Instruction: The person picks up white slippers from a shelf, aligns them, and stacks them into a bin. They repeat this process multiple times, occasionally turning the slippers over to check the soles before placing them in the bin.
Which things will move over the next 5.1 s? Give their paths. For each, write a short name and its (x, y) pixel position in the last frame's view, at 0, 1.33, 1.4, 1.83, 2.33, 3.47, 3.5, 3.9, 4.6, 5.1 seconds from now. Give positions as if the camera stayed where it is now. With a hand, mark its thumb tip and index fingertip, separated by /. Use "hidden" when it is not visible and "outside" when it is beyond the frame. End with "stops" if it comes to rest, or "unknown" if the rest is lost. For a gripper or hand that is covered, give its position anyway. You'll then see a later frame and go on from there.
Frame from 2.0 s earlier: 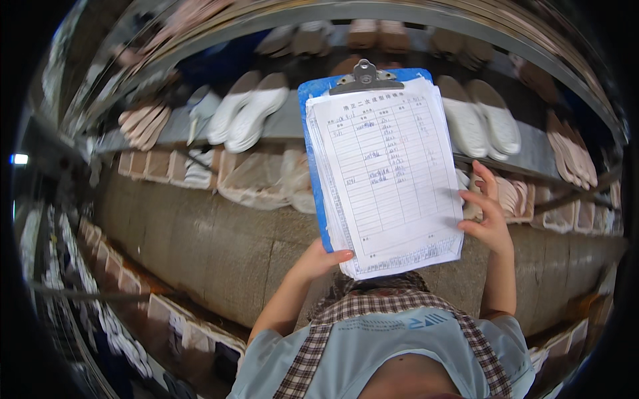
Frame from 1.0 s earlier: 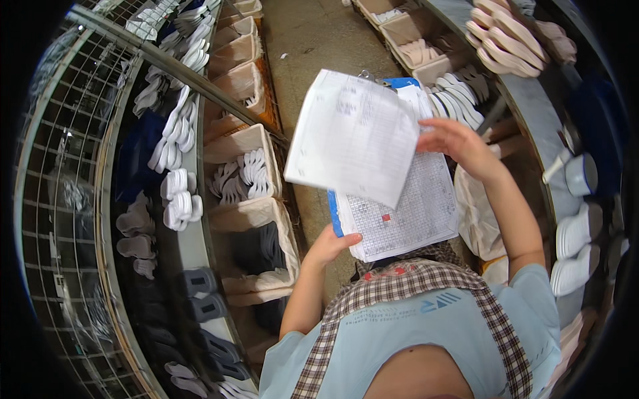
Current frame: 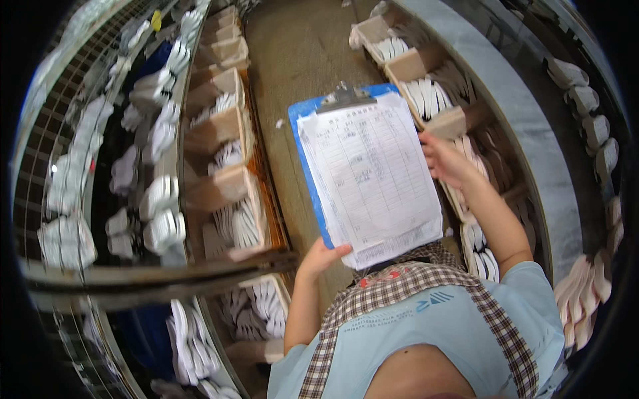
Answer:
blue clipboard with papers: (365, 175) (436, 29) (434, 27) (442, 31) (440, 26) (400, 2) (401, 3) outside hidden hidden
left hand: (348, 246)/(349, 229) outside outside outside outside (347, 19)/(352, 9) (345, 20)/(349, 10) (316, 30)/(321, 22) (280, 16)/(277, 22) (256, 19)/(252, 17)
right hand: (423, 139)/(414, 137) (452, 13)/(459, 10) (456, 13)/(463, 7) (464, 40)/(481, 47) (453, 35)/(472, 41) (382, 19)/(391, 8) (383, 22)/(392, 9) (402, 20)/(415, 7) outside outside

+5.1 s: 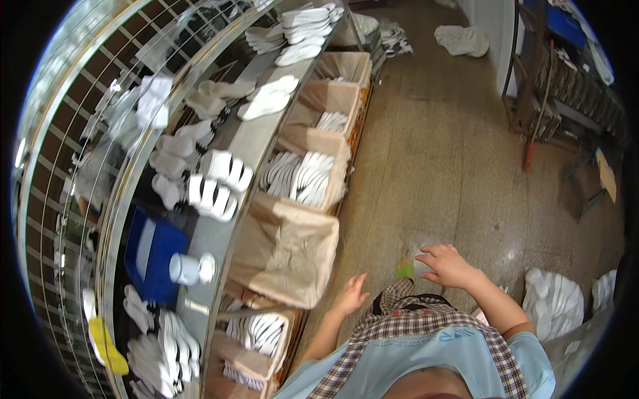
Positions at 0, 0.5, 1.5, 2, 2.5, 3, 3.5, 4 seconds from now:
stack of white and black shoe soles: (307, 23) (307, 23) (304, 19) (312, 20) (313, 19) (301, 49) (287, 62) (285, 64)
left hand: (366, 292)/(364, 271) (380, 126)/(375, 113) (312, 21)/(304, 38) (306, 22)/(301, 30) (326, 22)/(314, 36) (310, 54)/(302, 65) (288, 64)/(280, 76) (288, 67)/(279, 79)
right hand: (426, 275)/(421, 256) (423, 122)/(428, 127) (332, 19)/(329, 30) (314, 19)/(312, 27) (331, 19)/(319, 33) (316, 50)/(315, 67) (324, 58)/(327, 67) (329, 38)/(320, 36)

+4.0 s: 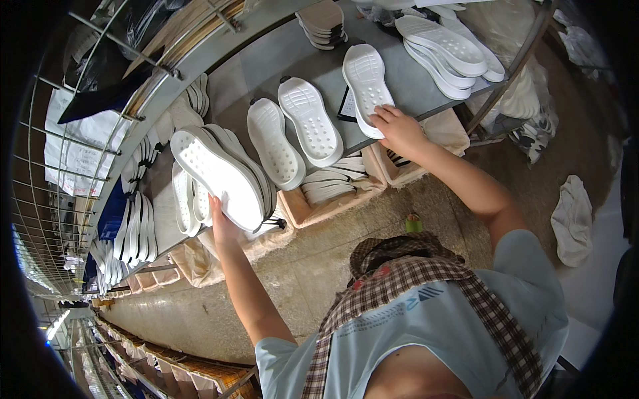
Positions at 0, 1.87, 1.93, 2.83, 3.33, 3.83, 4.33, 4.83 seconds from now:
stack of white and black shoe soles: (224, 178) (241, 284) (243, 287) (347, 311) (348, 344) (344, 344) (342, 340) (295, 360)
single white shoe sole: (368, 90) (407, 71) stops
left hand: (216, 196)/(216, 182) (261, 329)/(244, 304) (257, 327)/(240, 308) (330, 303)/(339, 287) (335, 328)/(342, 317) (328, 331)/(338, 320) (332, 322)/(338, 314) (296, 351)/(300, 331)
right hand: (385, 136)/(375, 115) (264, 257)/(251, 264) (267, 263)/(253, 261) (352, 271)/(359, 287) (354, 300)/(362, 310) (347, 302)/(356, 308) (342, 305)/(351, 309) (306, 342)/(297, 313)

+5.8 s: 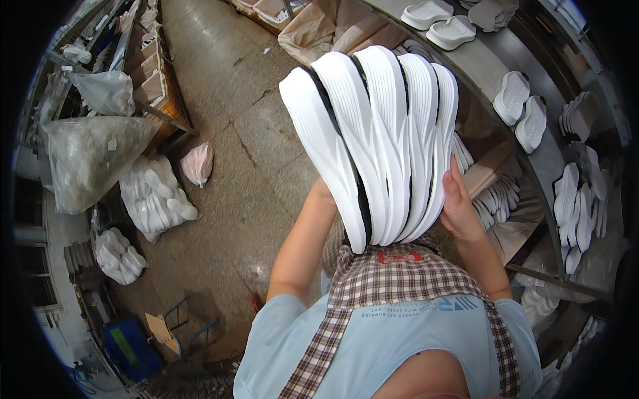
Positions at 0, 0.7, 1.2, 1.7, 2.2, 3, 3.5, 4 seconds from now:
stack of white and black shoe soles: (377, 148) (373, 137) (376, 140) (392, 168) (384, 167) (377, 170) (359, 173) (265, 217)
right hand: (445, 169)/(434, 143) (424, 196)/(437, 144) (428, 176)/(438, 140) (458, 168)/(437, 139) (453, 155)/(428, 144) (446, 154)/(419, 134) (420, 185)/(397, 151) (310, 231)/(290, 189)

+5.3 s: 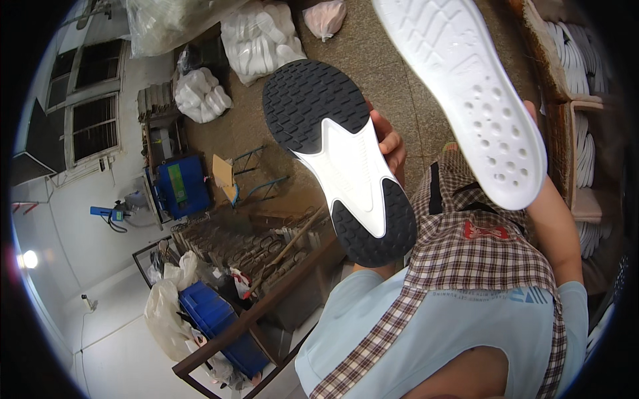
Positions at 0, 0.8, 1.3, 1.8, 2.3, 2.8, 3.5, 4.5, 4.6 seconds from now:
stack of white and black shoe soles: (344, 165) (364, 144) (353, 142) (465, 112) (517, 104) (473, 106) (471, 112) (489, 97) (488, 99)
left hand: (326, 150)/(356, 103) (356, 119)/(404, 94) (340, 123)/(394, 88) (435, 87)/(434, 75) (369, 82)/(435, 55) (429, 82)/(445, 67) (451, 118)/(459, 83) (485, 78)/(487, 69) (485, 80)/(488, 71)
right hand: (518, 115)/(476, 101) (511, 131)/(469, 116) (540, 135)/(499, 112) (525, 123)/(485, 96) (553, 128)/(509, 107) (548, 131)/(511, 98) (500, 162)/(516, 93) (532, 95)/(504, 74) (531, 93)/(510, 74)

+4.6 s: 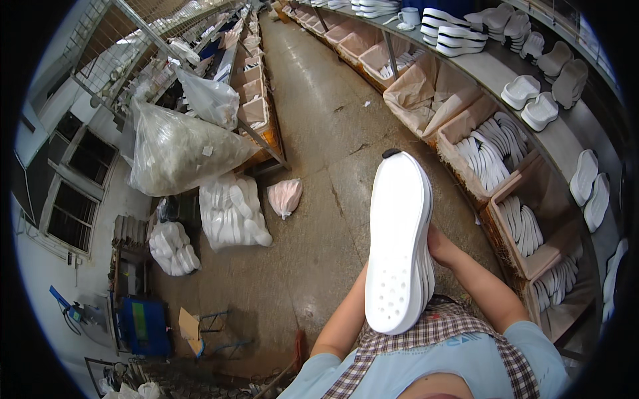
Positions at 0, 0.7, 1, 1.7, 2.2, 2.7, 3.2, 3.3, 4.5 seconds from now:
stack of white and black shoe soles: (399, 242) (436, 226) (438, 225) (441, 231) (446, 245) (478, 272) (519, 313) (525, 323) (560, 296)
left hand: (393, 231)/(399, 222) (414, 242)/(391, 216) (415, 245)/(393, 216) (415, 237)/(399, 217) (414, 220)/(416, 219) (459, 233)/(456, 239) (509, 271)/(498, 270) (517, 283)/(507, 277) (562, 282)/(569, 274)
right hand: (422, 224)/(415, 217) (472, 242)/(446, 223) (476, 244)/(449, 228) (477, 241)/(452, 231) (481, 246)/(472, 241) (501, 278)/(494, 273) (524, 321)/(521, 312) (527, 332)/(525, 322) (545, 291)/(548, 295)

